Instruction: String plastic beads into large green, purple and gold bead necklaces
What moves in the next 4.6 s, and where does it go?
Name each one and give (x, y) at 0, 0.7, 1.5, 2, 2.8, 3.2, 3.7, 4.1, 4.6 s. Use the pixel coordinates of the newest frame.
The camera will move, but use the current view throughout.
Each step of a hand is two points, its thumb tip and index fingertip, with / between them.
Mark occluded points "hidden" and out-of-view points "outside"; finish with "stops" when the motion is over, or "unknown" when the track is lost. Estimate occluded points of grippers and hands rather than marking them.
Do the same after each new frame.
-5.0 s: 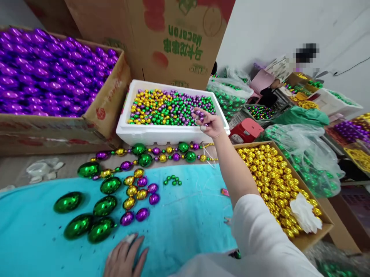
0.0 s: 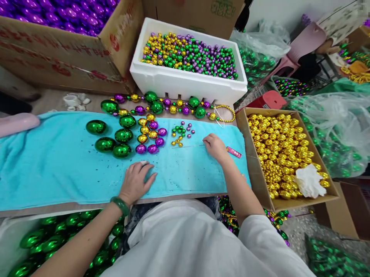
long needle with white thread: (190, 145) (210, 147) (221, 137) (222, 134) (199, 145) (197, 143) (202, 145) (201, 144) (197, 145)
small green bead: hidden hidden hidden hidden (183, 120) (182, 120) (209, 151) (205, 151) (204, 155)
medium purple bead: hidden hidden hidden hidden hidden hidden hidden (165, 132) (170, 121)
left hand: (154, 173)/(152, 166) (180, 135)/(181, 133) (186, 132)/(184, 131) (187, 132)/(185, 133) (182, 119)/(184, 118) (180, 120)/(180, 119) (185, 137)/(184, 133) (166, 135)/(167, 130) (165, 118)/(171, 118)
right hand: (203, 141)/(200, 142) (214, 149)/(212, 151) (222, 149)/(219, 150) (220, 145)/(218, 146) (207, 159)/(204, 160) (206, 158)/(203, 159) (210, 155)/(209, 156) (207, 155)/(206, 157) (208, 159)/(205, 160)

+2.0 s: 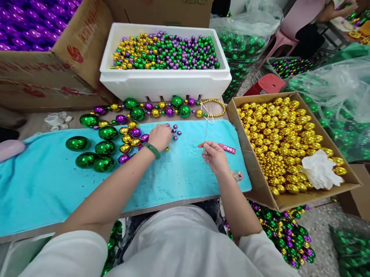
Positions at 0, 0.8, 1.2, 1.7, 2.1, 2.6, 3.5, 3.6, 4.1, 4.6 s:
long needle with white thread: (206, 132) (180, 147) (178, 146) (183, 147) (183, 146) (177, 148) stops
small green bead: hidden (160, 123) (158, 124) (194, 152) (190, 153) (187, 158) stops
medium purple bead: hidden hidden hidden hidden (148, 138) (142, 127) (156, 134) (157, 134) (156, 142) (153, 140)
left hand: (172, 135)/(172, 136) (158, 123)/(160, 121) (156, 124)/(156, 123) (165, 141)/(165, 137) (149, 142)/(150, 136) (136, 124)/(143, 124) (151, 130)/(159, 127) (152, 132)/(160, 126) (154, 147)/(161, 132) (153, 144)/(159, 129)
right hand: (204, 144)/(204, 146) (191, 161)/(189, 163) (190, 161)/(188, 163) (195, 157)/(195, 158) (191, 158)/(192, 160) (191, 162)/(189, 164) stops

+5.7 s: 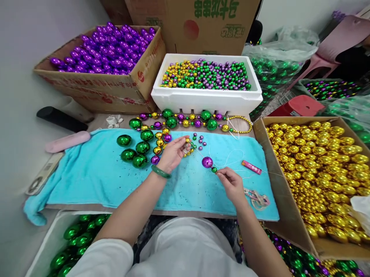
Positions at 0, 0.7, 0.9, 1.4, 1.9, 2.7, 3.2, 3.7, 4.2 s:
long needle with white thread: (202, 157) (201, 158) (200, 157) (196, 159) (203, 153) (181, 168) (184, 168) (186, 163) (188, 165)
small green bead: (214, 170) (213, 170) (212, 170) (207, 170) (214, 170) (204, 182) (206, 181) (205, 177) (206, 178)
medium purple bead: (207, 162) (206, 163) (205, 163) (201, 163) (208, 161) (195, 177) (197, 176) (196, 171) (198, 173)
small gold bead: (187, 140) (186, 140) (187, 142) (195, 157) (204, 154) (187, 171) (189, 170) (188, 165) (191, 168)
large green bead: (139, 160) (139, 160) (139, 160) (139, 160) (145, 158) (156, 155) (163, 154) (173, 158) (175, 160)
left hand: (186, 139)/(188, 137) (186, 140)/(184, 137) (189, 144)/(186, 137) (198, 159)/(193, 146) (151, 159)/(149, 152) (163, 163)/(154, 147) (170, 161)/(162, 146) (180, 165)/(172, 147) (178, 166)/(170, 147)
right hand: (218, 173)/(216, 176) (218, 174)/(215, 177) (216, 173)/(214, 176) (208, 173)/(210, 174) (215, 174)/(217, 174) (207, 184)/(208, 186) (210, 184)/(210, 185) (209, 180)/(209, 183) (209, 180)/(211, 182)

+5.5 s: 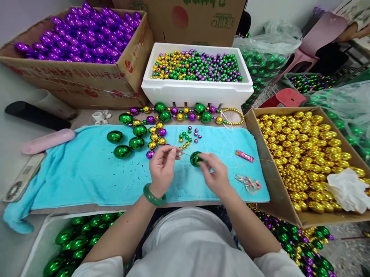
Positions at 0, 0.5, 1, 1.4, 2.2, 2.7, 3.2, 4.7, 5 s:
long needle with white thread: (183, 153) (159, 146) (200, 139) (197, 146) (190, 147) (191, 142) (192, 143) (189, 149) (190, 150)
small purple bead: hidden hidden hidden (183, 128) (165, 128) (199, 149) (201, 153) (199, 156) (198, 156)
medium gold bead: hidden hidden hidden hidden hidden hidden hidden (168, 134) (175, 141)
left hand: (174, 150)/(176, 150) (150, 142)/(151, 142) (197, 143)/(202, 143) (182, 127)/(186, 126) (163, 125)/(168, 122) (157, 122)/(161, 119) (166, 143)/(164, 139) (164, 131)/(171, 128) (175, 147)/(179, 132)
right hand: (202, 162)/(197, 157) (190, 161)/(187, 162) (202, 155)/(201, 153) (207, 158)/(206, 159) (203, 160)/(201, 161) (204, 156)/(203, 157) (203, 156)/(203, 157) (202, 159)/(201, 160) (200, 158)/(200, 160)

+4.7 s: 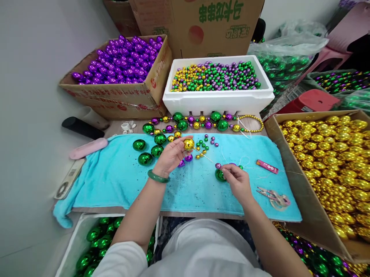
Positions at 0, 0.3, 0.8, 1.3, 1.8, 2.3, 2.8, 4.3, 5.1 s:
long needle with white thread: (208, 158) (208, 160) (212, 148) (214, 148) (207, 150) (204, 150) (212, 150) (198, 155) (198, 157)
small purple bead: (218, 165) (217, 166) (223, 162) (225, 161) (221, 163) (218, 163) (221, 162) (215, 167) (216, 168)
medium gold bead: (188, 144) (196, 151) (217, 154) (219, 153) (213, 155) (211, 156) (215, 154) (206, 161) (209, 163)
small green bead: hidden hidden hidden (196, 143) (191, 134) (192, 137) (210, 148) (199, 156) (202, 159)
left hand: (186, 142)/(191, 138) (197, 158)/(199, 142) (199, 142)/(198, 141) (197, 145)/(199, 143) (189, 134)/(192, 130) (194, 140)/(192, 131) (190, 162)/(193, 154) (181, 145)/(184, 140) (184, 157)/(183, 143)

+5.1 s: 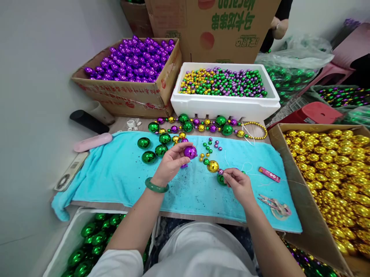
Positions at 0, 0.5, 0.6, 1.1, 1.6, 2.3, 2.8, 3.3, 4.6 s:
long needle with white thread: (202, 159) (204, 165) (204, 166) (200, 164) (196, 163) (179, 166) (152, 157) (156, 151) (171, 145)
small purple bead: (220, 172) (221, 174) (220, 175) (217, 177) (213, 178) (205, 175) hidden hidden (219, 175)
medium gold bead: (213, 166) (214, 170) (213, 172) (209, 172) (205, 172) (199, 174) hidden hidden (212, 174)
small green bead: (206, 162) (208, 167) (208, 168) (204, 167) (200, 166) hidden hidden hidden (206, 173)
medium purple bead: (190, 152) (190, 161) (189, 163) (181, 160) (174, 161) (190, 171) (191, 179) (203, 175) (200, 170)
left hand: (191, 158)/(191, 145) (192, 170)/(195, 151) (191, 171)/(195, 152) (183, 167)/(187, 150) (177, 167)/(180, 150) (174, 158)/(181, 157) (156, 154)/(160, 151) (193, 175)/(190, 171) (187, 163)/(180, 158)
right hand: (223, 174)/(222, 176) (220, 175)/(221, 177) (219, 176)/(220, 178) (217, 178)/(218, 180) (214, 179)/(216, 180) (207, 173)/(206, 167) (189, 174)/(184, 174) (191, 168)/(185, 169) (265, 178)/(260, 172)

